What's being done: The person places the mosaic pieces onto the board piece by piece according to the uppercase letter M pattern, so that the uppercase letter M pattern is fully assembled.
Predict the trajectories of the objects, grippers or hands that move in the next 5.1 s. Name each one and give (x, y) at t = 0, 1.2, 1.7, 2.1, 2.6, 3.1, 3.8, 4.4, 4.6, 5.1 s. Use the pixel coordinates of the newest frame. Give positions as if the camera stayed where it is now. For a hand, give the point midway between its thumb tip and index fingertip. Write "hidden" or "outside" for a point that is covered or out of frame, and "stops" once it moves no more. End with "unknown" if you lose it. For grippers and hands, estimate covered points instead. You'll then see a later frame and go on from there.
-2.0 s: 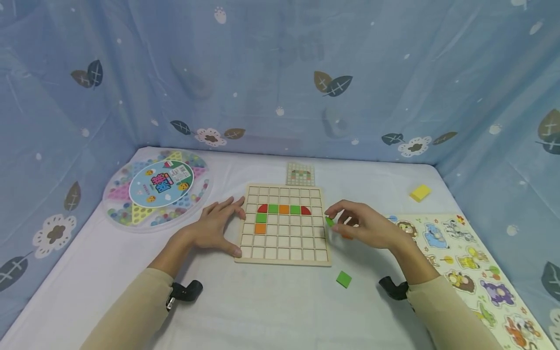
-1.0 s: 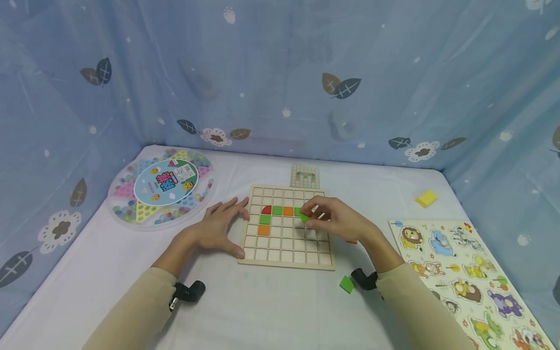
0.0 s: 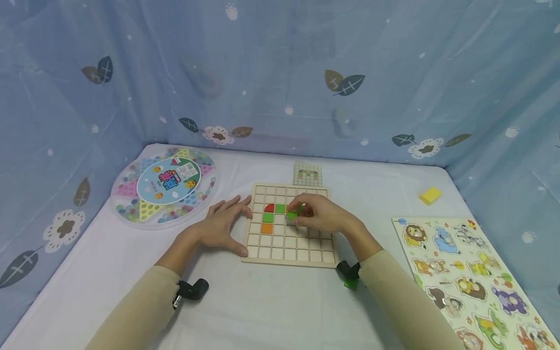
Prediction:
right hand: (292, 218) (290, 219) (289, 219) (295, 221) (308, 223) (328, 223) (351, 231) (358, 241) (357, 247) (353, 263)

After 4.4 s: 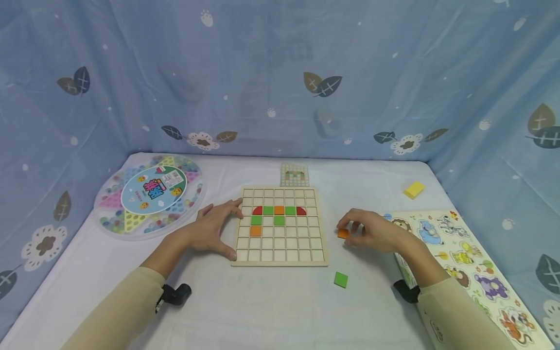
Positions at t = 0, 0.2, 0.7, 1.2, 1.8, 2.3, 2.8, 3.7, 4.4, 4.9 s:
green square mosaic tile: (340, 279) (340, 279) (340, 279) (340, 279) (338, 277) (335, 272) (331, 260) (317, 228) (303, 220) (300, 220)
right hand: (344, 238) (344, 244) (340, 261) (336, 278) (340, 282) (337, 278) (334, 263) (319, 229) (304, 222) (302, 221)

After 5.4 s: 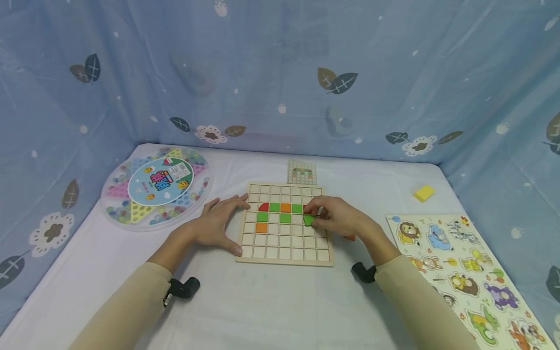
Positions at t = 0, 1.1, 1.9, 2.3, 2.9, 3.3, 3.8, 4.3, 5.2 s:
orange square mosaic tile: (349, 237) (349, 237) (349, 237) (349, 237) (349, 237) (349, 237) (352, 238) (344, 229) (311, 227)
right hand: (310, 219) (312, 222) (321, 224) (331, 228) (346, 236) (349, 240) (352, 240) (344, 231) (312, 227)

